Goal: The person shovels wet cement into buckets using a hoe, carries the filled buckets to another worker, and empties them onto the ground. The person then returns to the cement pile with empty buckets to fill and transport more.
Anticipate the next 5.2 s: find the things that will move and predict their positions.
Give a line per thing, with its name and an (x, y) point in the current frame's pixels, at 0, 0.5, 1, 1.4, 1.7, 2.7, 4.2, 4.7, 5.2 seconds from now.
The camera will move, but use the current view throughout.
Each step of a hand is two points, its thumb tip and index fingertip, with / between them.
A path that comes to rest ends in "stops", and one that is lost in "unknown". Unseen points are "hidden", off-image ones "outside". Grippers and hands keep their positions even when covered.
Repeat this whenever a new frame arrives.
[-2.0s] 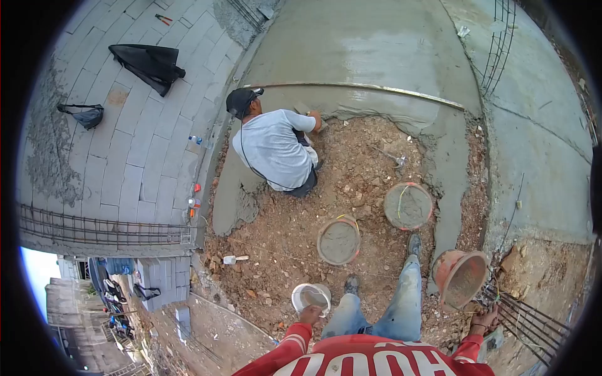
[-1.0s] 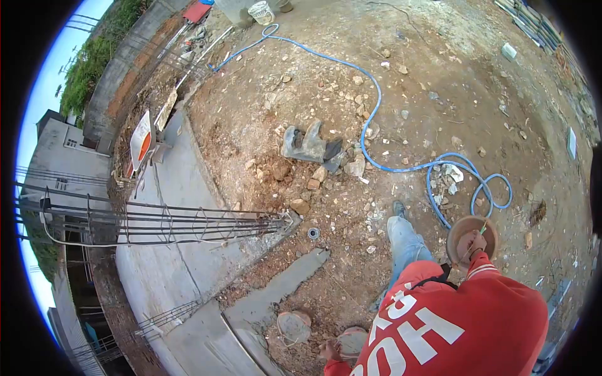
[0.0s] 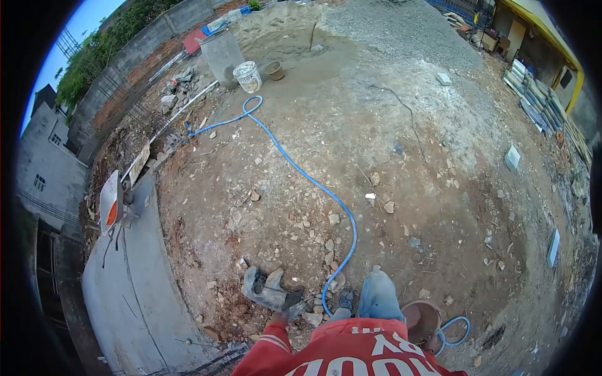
orange bucket with yellow handle: (420, 321) (432, 229) (395, 95) (378, 80) (350, 66) (296, 46) (287, 48) stops
hoe with wooden handle: (313, 37) (313, 37) (313, 37) (313, 37) (313, 37) (313, 37) (296, 42) (277, 53) (297, 49)
left hand: (290, 312)/(289, 314) (324, 156)/(325, 156) (307, 153)/(304, 157) (303, 39)/(303, 39) (300, 55)/(300, 57) (273, 66)/(277, 71) (292, 32)/(294, 34) (279, 49)/(280, 49) (298, 39)/(299, 39)
right hand: (436, 326)/(431, 332) (447, 206)/(442, 211) (412, 90)/(409, 96) (383, 74)/(384, 79) (364, 55)/(369, 59) (300, 38)/(300, 39) (301, 24)/(301, 24) (289, 40)/(288, 41) (306, 29)/(305, 30)

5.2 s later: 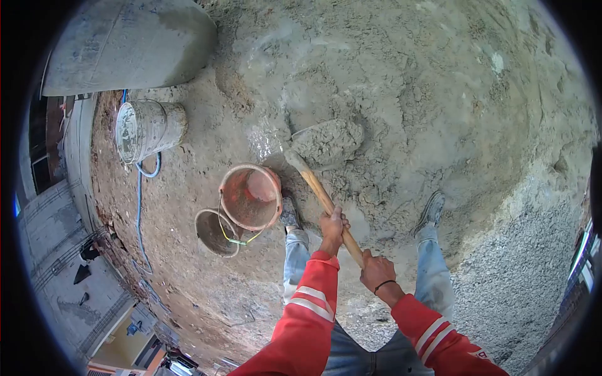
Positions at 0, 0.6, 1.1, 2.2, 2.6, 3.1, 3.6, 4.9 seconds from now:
hoe with wooden handle: (317, 186) (311, 47) (322, 76) (388, 42) (386, 79) (362, 215) (416, 55) (416, 96)
left hand: (340, 206)/(339, 209) (327, 69)/(317, 68) (338, 101)/(325, 96) (415, 68)/(410, 69) (402, 101)/(400, 104) (376, 256)/(370, 251) (436, 79)/(428, 74) (448, 154)/(438, 144)
right hand: (366, 268)/(369, 257) (327, 115)/(330, 111) (336, 151)/(343, 145) (399, 142)/(403, 137) (392, 169)/(397, 164) (352, 312)/(356, 309) (424, 122)/(424, 120) (429, 202)/(437, 196)

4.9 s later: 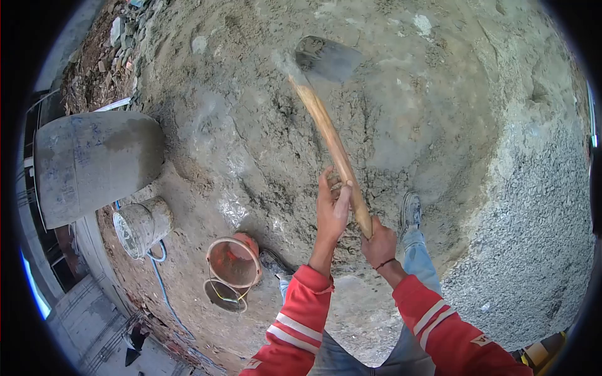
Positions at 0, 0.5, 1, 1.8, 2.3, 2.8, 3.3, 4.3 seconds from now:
hoe with wooden handle: (325, 124) (320, 76) (354, 141) (305, 212) (248, 109) (262, 153) (295, 215) (245, 221)
left hand: (349, 187)/(340, 178) (351, 238)/(341, 228) (333, 231)/(327, 223) (334, 229)/(327, 232) (271, 124)/(260, 117) (287, 175)/(268, 169) (310, 232)/(307, 235) (269, 240)/(266, 240)
right hand: (364, 232)/(370, 223) (373, 109)/(371, 101) (379, 210)/(385, 197) (358, 316)/(362, 307) (271, 162)/(273, 160) (290, 237)/(294, 229) (322, 298)/(325, 291) (317, 294)/(316, 287)

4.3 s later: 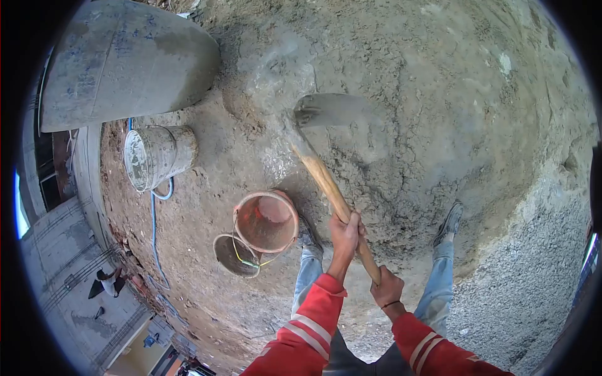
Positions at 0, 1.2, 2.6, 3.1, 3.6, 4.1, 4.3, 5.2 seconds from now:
hoe with wooden handle: (325, 180) (365, 286) (347, 269) (323, 158) (350, 256) (385, 56) (381, 56) (404, 253)
left hand: (358, 210)/(354, 209) (389, 287)/(386, 289) (376, 285)/(365, 286) (331, 168)/(316, 162) (371, 271)/(360, 268) (400, 74)/(383, 65) (393, 78)/(375, 68) (420, 261)/(418, 263)
right hand: (375, 279)/(379, 271) (439, 334)/(439, 329) (405, 348)/(409, 340) (343, 251)/(346, 249) (380, 340)/(383, 332) (410, 117)/(413, 109) (402, 107)/(403, 100) (434, 340)/(440, 332)

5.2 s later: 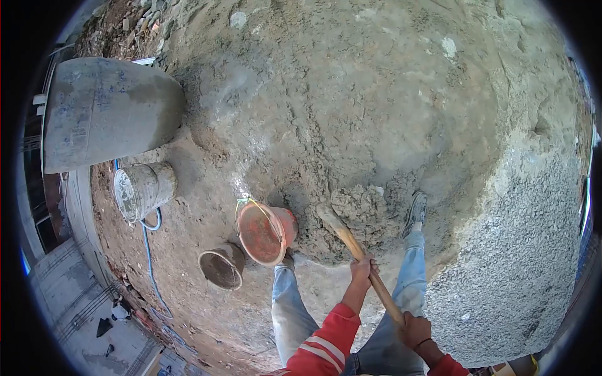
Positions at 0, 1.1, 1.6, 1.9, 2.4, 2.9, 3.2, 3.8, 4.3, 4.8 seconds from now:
orange bucket with yellow handle: (266, 232) (266, 232) (266, 232) (266, 232) (266, 232) (266, 232) (266, 232) (259, 230) (238, 244) (238, 244)
hoe with wooden handle: (352, 244) (275, 146) (322, 222) (353, 244) (364, 129) (367, 241) (369, 291) (345, 267) (346, 269) (313, 248)
left hand: (371, 250)/(369, 252) (295, 159)/(279, 156) (342, 227)/(339, 226) (383, 248)/(378, 250) (368, 131)/(367, 135) (383, 249)/(378, 250) (402, 290)/(397, 292) (261, 252)/(260, 253) (289, 271)/(291, 269) (333, 262)/(328, 265)
right hand: (400, 325)/(406, 317) (306, 200)/(308, 191) (379, 301)/(383, 292) (420, 315)/(423, 308) (382, 193)/(383, 187) (405, 319)/(409, 309) (452, 324)/(453, 316) (363, 348)/(366, 348) (347, 350)/(353, 349) (349, 332)/(354, 326)

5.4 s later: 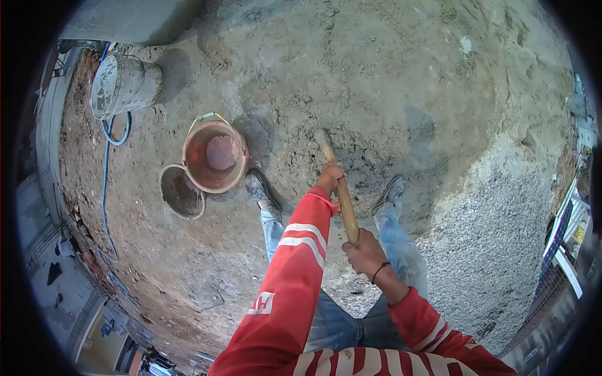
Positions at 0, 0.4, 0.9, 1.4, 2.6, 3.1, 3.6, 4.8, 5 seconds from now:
hoe with wooden handle: (332, 164) (236, 178) (187, 179) (310, 191) (192, 177) (317, 174) (223, 199) (382, 185) (381, 183)
left hand: (342, 163)/(343, 164) (266, 174)/(265, 175) (209, 184)/(204, 181) (320, 189)/(320, 190) (205, 174)/(202, 176) (326, 174)/(328, 177) (242, 188)/(241, 191) (378, 192)/(377, 197) (378, 194)/(378, 198)
right hand: (345, 244)/(352, 242) (253, 315)/(270, 304) (280, 250)/(282, 237) (332, 257)/(341, 246) (286, 240)/(287, 229) (328, 235)/(338, 229) (284, 326)/(295, 310) (371, 240)/(374, 243) (375, 241)/(375, 246)

